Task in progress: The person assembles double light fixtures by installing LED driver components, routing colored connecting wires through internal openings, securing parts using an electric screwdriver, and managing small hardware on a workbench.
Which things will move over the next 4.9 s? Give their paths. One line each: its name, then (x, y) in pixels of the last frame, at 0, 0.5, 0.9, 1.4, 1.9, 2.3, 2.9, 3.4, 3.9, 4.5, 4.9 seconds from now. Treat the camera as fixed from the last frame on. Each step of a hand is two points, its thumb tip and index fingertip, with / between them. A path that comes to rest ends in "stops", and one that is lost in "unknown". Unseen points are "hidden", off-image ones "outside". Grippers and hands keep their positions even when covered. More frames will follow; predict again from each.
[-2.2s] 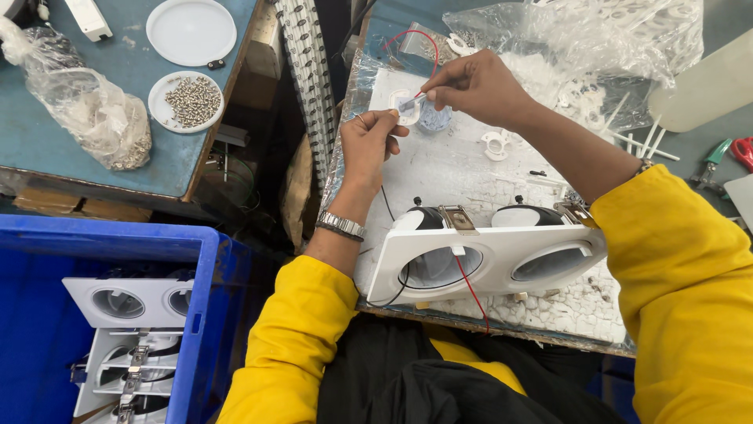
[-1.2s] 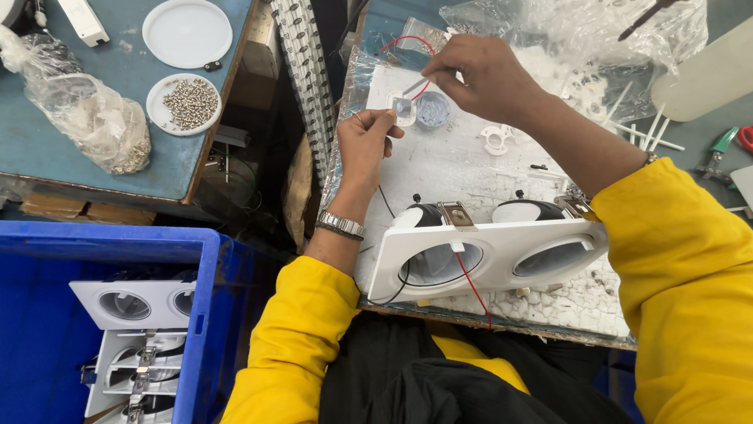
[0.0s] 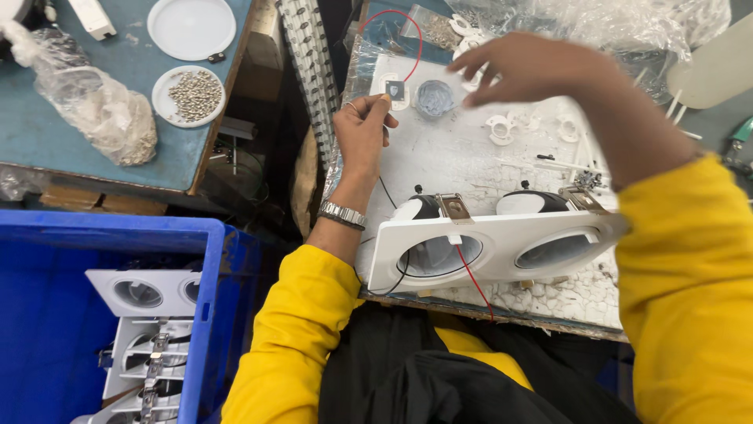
white double downlight fixture: (495, 244) (495, 244) (527, 242) (489, 232) (518, 233) stops
LED chip in white holder with red and black wires: (395, 92) (285, 113) (445, 266) (438, 155) (565, 230) (562, 237) (548, 239) (538, 243) (533, 244) stops
left hand: (385, 97)/(391, 103) (279, 135)/(282, 131) (424, 268)/(423, 257) (435, 178)/(432, 155) (553, 227)/(546, 220) (551, 235)/(543, 227) (537, 239)/(537, 231) (513, 256)/(500, 249) (551, 318)/(489, 260) (562, 353)/(520, 257) (560, 345)/(512, 268)
right hand: (468, 104)/(452, 70) (677, 245)/(691, 212) (625, 224)/(636, 188) (595, 239)/(593, 195) (636, 302)/(622, 282) (579, 256)/(591, 218) (563, 249)/(558, 234) (573, 250)/(555, 247) (562, 258)/(559, 252) (563, 266)/(553, 253) (565, 263)/(549, 248)

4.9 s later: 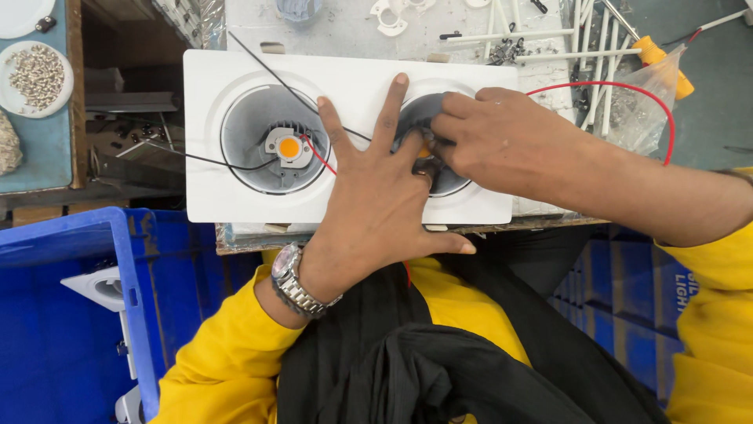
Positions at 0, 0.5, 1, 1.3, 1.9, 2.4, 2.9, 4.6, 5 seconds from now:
green electric screwdriver: hidden hidden hidden hidden hidden hidden hidden outside (675, 117)
left hand: (466, 253)/(411, 181) (454, 240)/(428, 164) (458, 235)/(423, 173) (454, 239)/(425, 173) (459, 240)/(432, 164) (459, 236)/(425, 175) (456, 232)/(423, 168) (461, 244)/(416, 195) (460, 240)/(413, 192)
right hand: (468, 158)/(449, 146) (660, 79)/(644, 65) (555, 84)/(560, 78) (566, 62)/(570, 58) (530, 74)/(532, 73) (529, 88)/(528, 82) (533, 81)/(534, 71) outside outside/(737, 59)

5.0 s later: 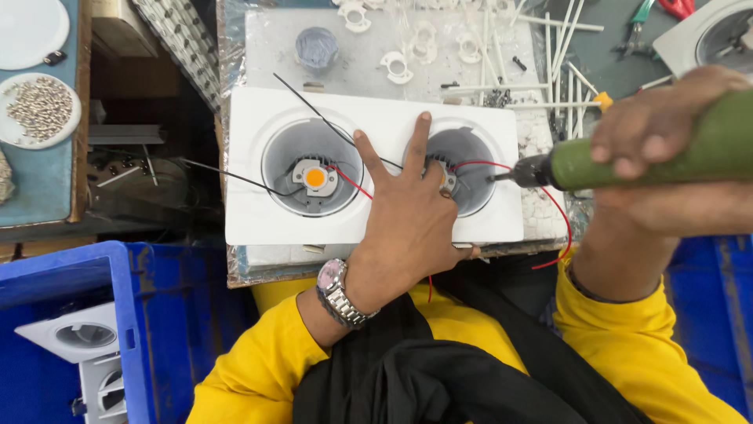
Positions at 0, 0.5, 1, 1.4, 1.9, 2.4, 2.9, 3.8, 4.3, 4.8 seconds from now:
green electric screwdriver: (647, 153) (623, 135) (612, 131) (613, 138) (591, 91) hidden hidden hidden hidden hidden
left hand: (472, 259)/(426, 216) (473, 259)/(428, 215) (472, 259)/(427, 218) (475, 259)/(431, 218) (472, 252)/(440, 208) (477, 251)/(430, 217) (478, 255)/(441, 203) (474, 255)/(445, 194) (469, 256)/(442, 199) (475, 257)/(441, 200)
right hand: outside/(688, 112) outside/(643, 72) (743, 168)/(607, 87) (688, 205)/(570, 101) (720, 70)/(604, 68) (617, 95)/(615, 98) (537, 181)/(538, 175) (542, 139)/(543, 134) (536, 141)/(540, 136) (522, 142)/(525, 141)

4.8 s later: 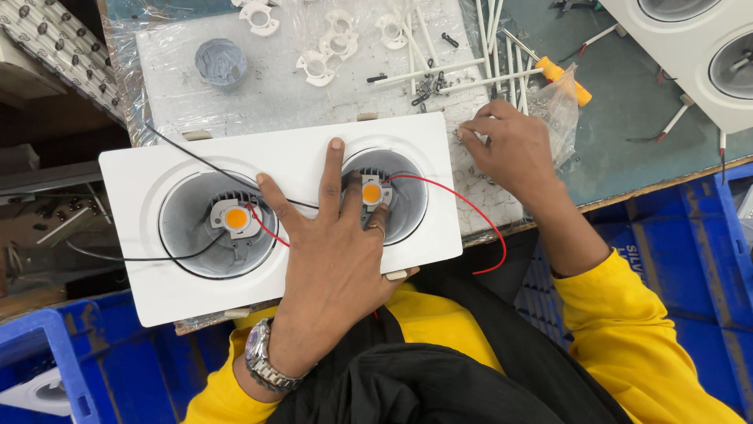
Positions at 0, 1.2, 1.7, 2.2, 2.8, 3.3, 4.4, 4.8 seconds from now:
white double downlight fixture: (286, 216) (286, 216) (286, 216) (286, 216) (286, 216) (286, 216) (283, 218) (304, 221)
green electric screwdriver: hidden hidden hidden (339, 79) (460, 118) (451, 135) (413, 105) hidden
left hand: (413, 272)/(372, 214) (351, 283)/(314, 199) (354, 287)/(315, 206) (352, 291)/(314, 205) (345, 300)/(314, 202) (346, 303)/(316, 204) (356, 180)/(333, 126) (371, 194)/(339, 138)
right hand: (461, 132)/(466, 130) (369, 193)/(360, 187) unknown

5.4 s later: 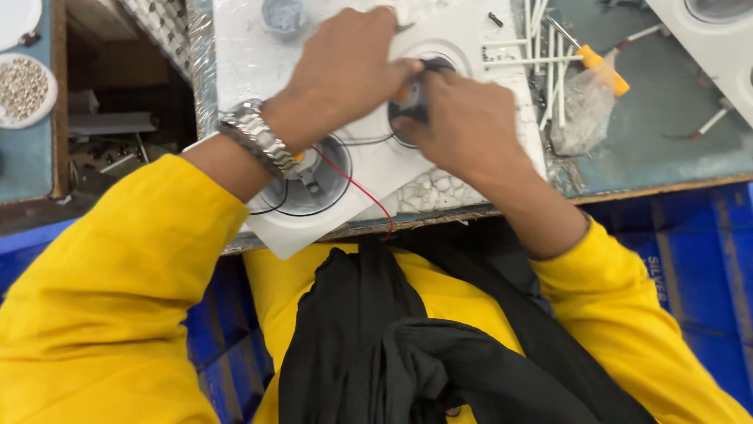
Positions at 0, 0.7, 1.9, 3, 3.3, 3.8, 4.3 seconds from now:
white double downlight fixture: (359, 132) (358, 126) (351, 148) (350, 139) (325, 106) (325, 100) (323, 94)
left hand: (416, 66)/(389, 33) (404, 58)/(390, 19) (399, 84)/(389, 39) (395, 71)/(385, 31) (370, 37)/(354, 0) (362, 37)/outside (358, 35)/outside
right hand: (406, 118)/(421, 82) (455, 118)/(446, 100) (420, 132)/(413, 123) (408, 137)/(401, 129) (391, 101)/(393, 91) (432, 155)/(427, 150) (385, 205)/(394, 220)

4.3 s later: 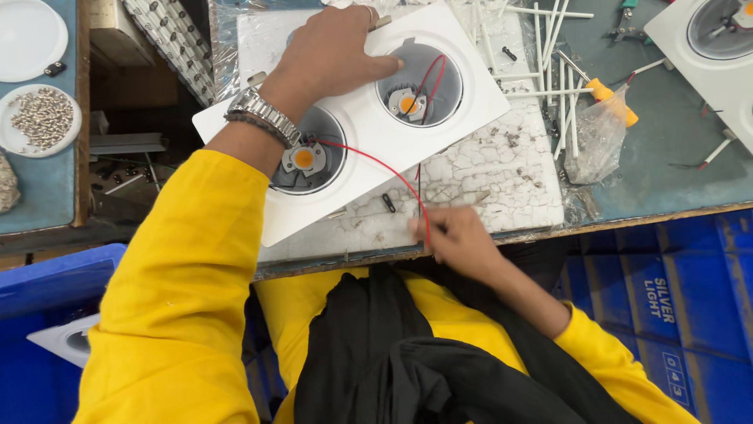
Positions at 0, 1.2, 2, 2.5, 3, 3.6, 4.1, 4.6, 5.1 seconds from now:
white double downlight fixture: (356, 120) (356, 129) (444, 139) (431, 143) (426, 137) (429, 140) (434, 148) stops
left hand: (394, 68)/(371, 24) (397, 76)/(374, 33) (383, 169)/(346, 119) (398, 147)/(364, 109) (396, 142)/(361, 103) (375, 139)/(344, 105) (380, 131)/(365, 106) stops
right hand: (413, 225)/(421, 239) (478, 247)/(480, 241) (545, 95)/(520, 71) (520, 138)/(518, 121) (415, 190)/(415, 180) (539, 213)/(515, 199) (456, 195)/(459, 181) (417, 201)/(397, 200) (410, 206)/(395, 203)

